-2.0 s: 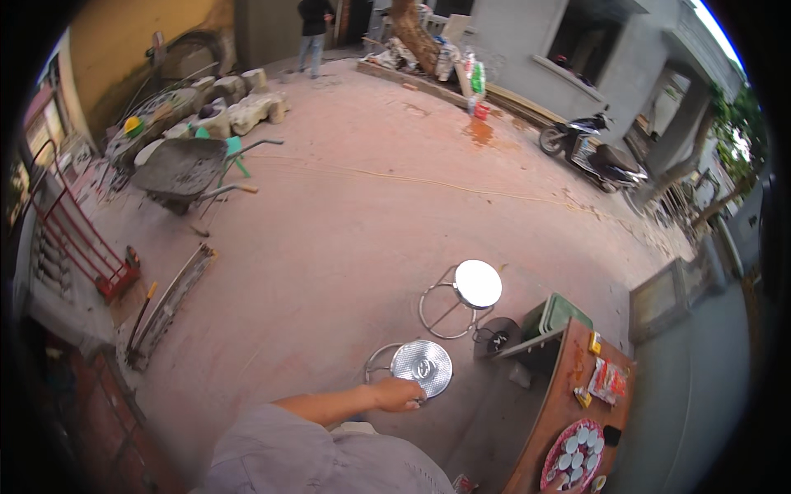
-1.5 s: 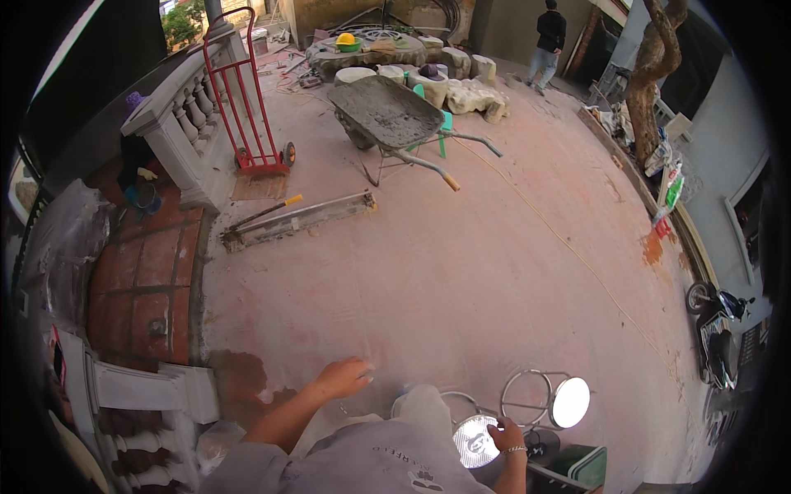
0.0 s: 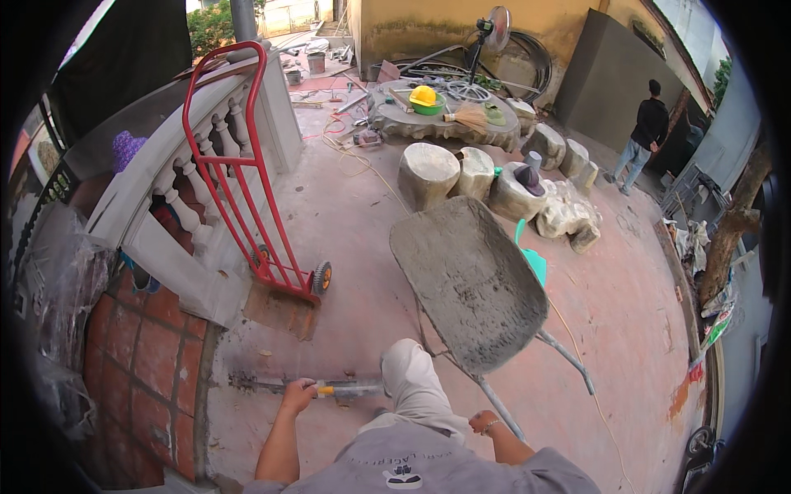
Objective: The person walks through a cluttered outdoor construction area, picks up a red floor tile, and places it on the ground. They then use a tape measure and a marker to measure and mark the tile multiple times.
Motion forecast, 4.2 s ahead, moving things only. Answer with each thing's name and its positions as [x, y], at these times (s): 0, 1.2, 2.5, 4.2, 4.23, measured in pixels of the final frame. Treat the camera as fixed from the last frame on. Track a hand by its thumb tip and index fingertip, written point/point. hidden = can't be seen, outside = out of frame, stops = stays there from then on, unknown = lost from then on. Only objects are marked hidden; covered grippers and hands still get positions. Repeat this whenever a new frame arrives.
left hand: [317, 388]/[315, 385] [306, 183]/[304, 187] [305, 106]/[303, 110] [245, 72]/[244, 74] [246, 71]/[245, 73]
right hand: [468, 421]/[473, 427] [384, 208]/[391, 218] [360, 95]/[362, 97] [289, 62]/[291, 65] [289, 62]/[291, 64]

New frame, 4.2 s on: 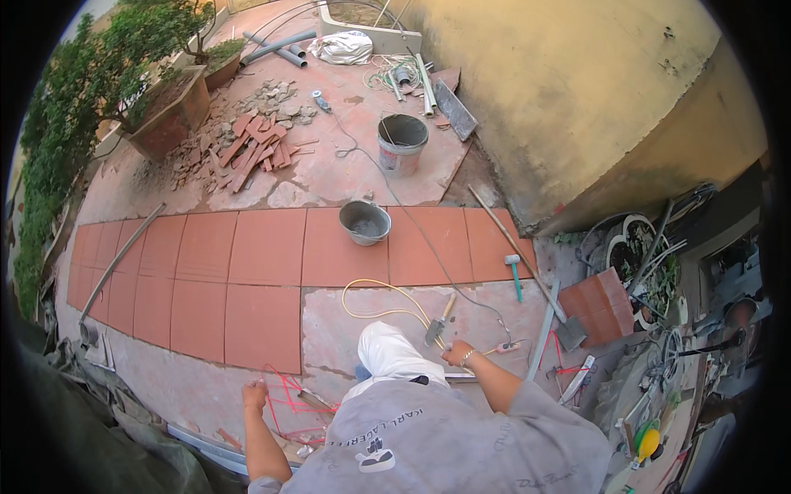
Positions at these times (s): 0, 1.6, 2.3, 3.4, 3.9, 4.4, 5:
large mortar bucket with wire handle: [402, 143] [402, 143] [402, 143] [404, 132] [411, 101] [405, 86] [405, 80]
left hand: [267, 384]/[267, 383] [281, 98]/[281, 101] [354, 87]/[353, 90] [397, 117]/[393, 121] [413, 86]/[408, 85] [403, 80]/[400, 79] [411, 80]/[410, 81]
right hand: [443, 357]/[449, 358] [336, 138]/[339, 146] [333, 154]/[327, 162] [335, 139]/[328, 144] [370, 115]/[365, 121] [382, 108]/[378, 114] [396, 100]/[392, 106]

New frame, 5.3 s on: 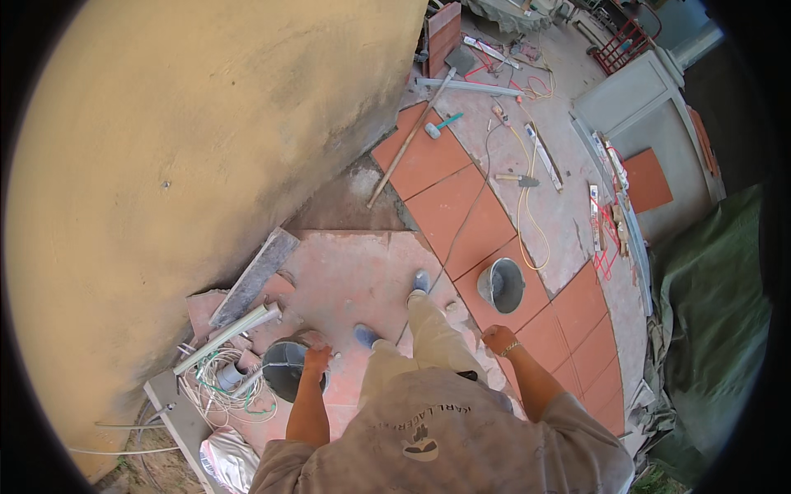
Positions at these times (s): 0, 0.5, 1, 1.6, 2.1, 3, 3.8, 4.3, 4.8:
long wooden-handled shovel: [420, 121] [420, 121] [420, 121] [420, 121] [415, 141] [458, 140] stops
left hand: [329, 347]/[329, 347] [349, 280]/[345, 283] [351, 240]/[345, 245] [370, 218]/[362, 215] [379, 217]/[370, 215] [389, 228]/[384, 230] [422, 155]/[415, 158] [410, 150]/[401, 155] [409, 35]/[395, 55]
right hand: [482, 337]/[484, 339] [513, 260]/[511, 265] [505, 286]/[505, 290] [423, 290]/[432, 277] [423, 298]/[430, 288] [416, 274]/[422, 275] [509, 280]/[506, 288] [550, 186]/[547, 189] [557, 111]/[556, 115]

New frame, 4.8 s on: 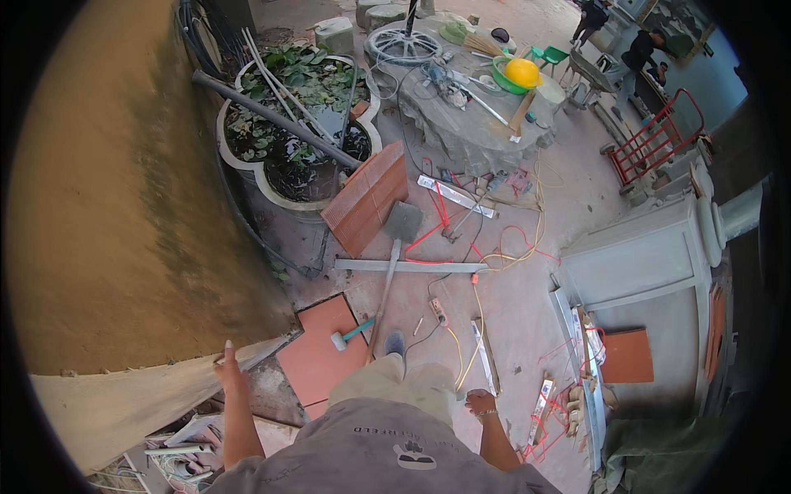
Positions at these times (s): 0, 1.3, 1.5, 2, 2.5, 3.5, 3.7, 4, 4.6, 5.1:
red floor tile with a cut corner: [367, 199] [374, 196] [376, 197] [387, 207] [393, 216] [381, 272] [364, 292] [333, 337] [298, 412] [256, 459]
left hand: [230, 345]/[228, 357] [165, 381]/[169, 406] [167, 382]/[170, 409] [168, 388]/[173, 411] [172, 369]/[176, 387] [207, 361]/[193, 379] [321, 416]/[319, 413] [386, 481]/[392, 478] outside outside
right hand: [468, 394]/[468, 395] [343, 201]/[354, 210] [348, 204]/[354, 210] [370, 217]/[371, 219] [391, 200]/[391, 203] [387, 242]/[388, 246] [365, 275]/[367, 281] [329, 332]/[332, 335] [280, 422]/[283, 418] [248, 473]/[250, 468]

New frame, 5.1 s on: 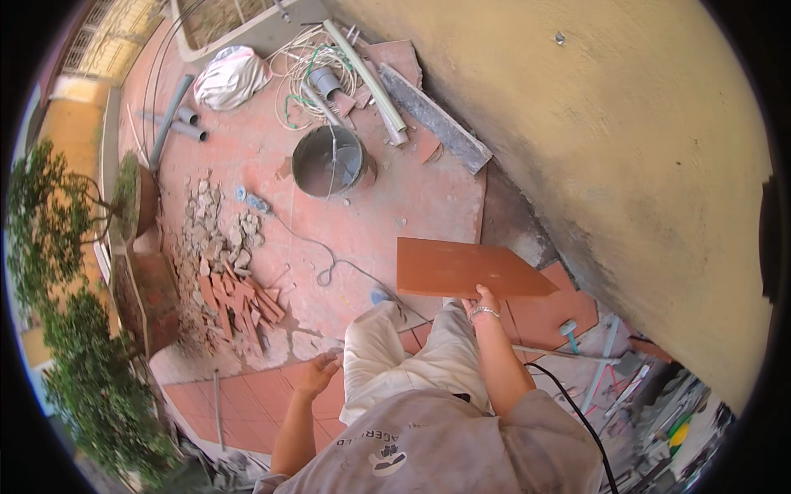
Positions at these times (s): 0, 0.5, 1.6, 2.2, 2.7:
red floor tile with a cut corner: [470, 269] [409, 229] [418, 267] [438, 276] [422, 260]
left hand: [338, 362]/[333, 356] [247, 281]/[249, 281] [330, 261]/[328, 256] [404, 234]/[396, 234] [365, 248]/[368, 255]
right hand: [478, 285]/[478, 281] [402, 242]/[407, 241] [421, 310]/[410, 315] [467, 325]/[457, 333] [475, 285]/[476, 295]

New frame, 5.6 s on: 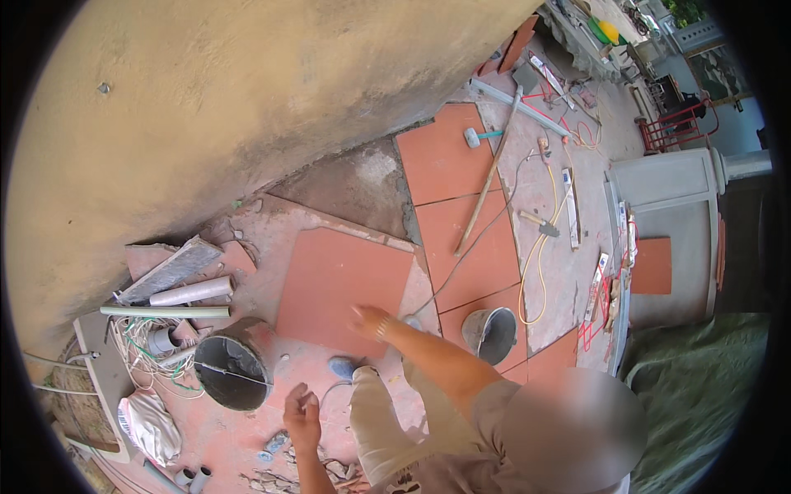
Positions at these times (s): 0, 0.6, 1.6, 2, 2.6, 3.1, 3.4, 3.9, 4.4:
right hand: [353, 322]/[351, 291] [512, 375]/[512, 376] [514, 413]/[513, 411] [502, 434]/[506, 425] [517, 455]/[515, 451] [544, 438]/[540, 437] [593, 412]/[589, 409] [616, 374]/[613, 375] [629, 324]/[627, 325]

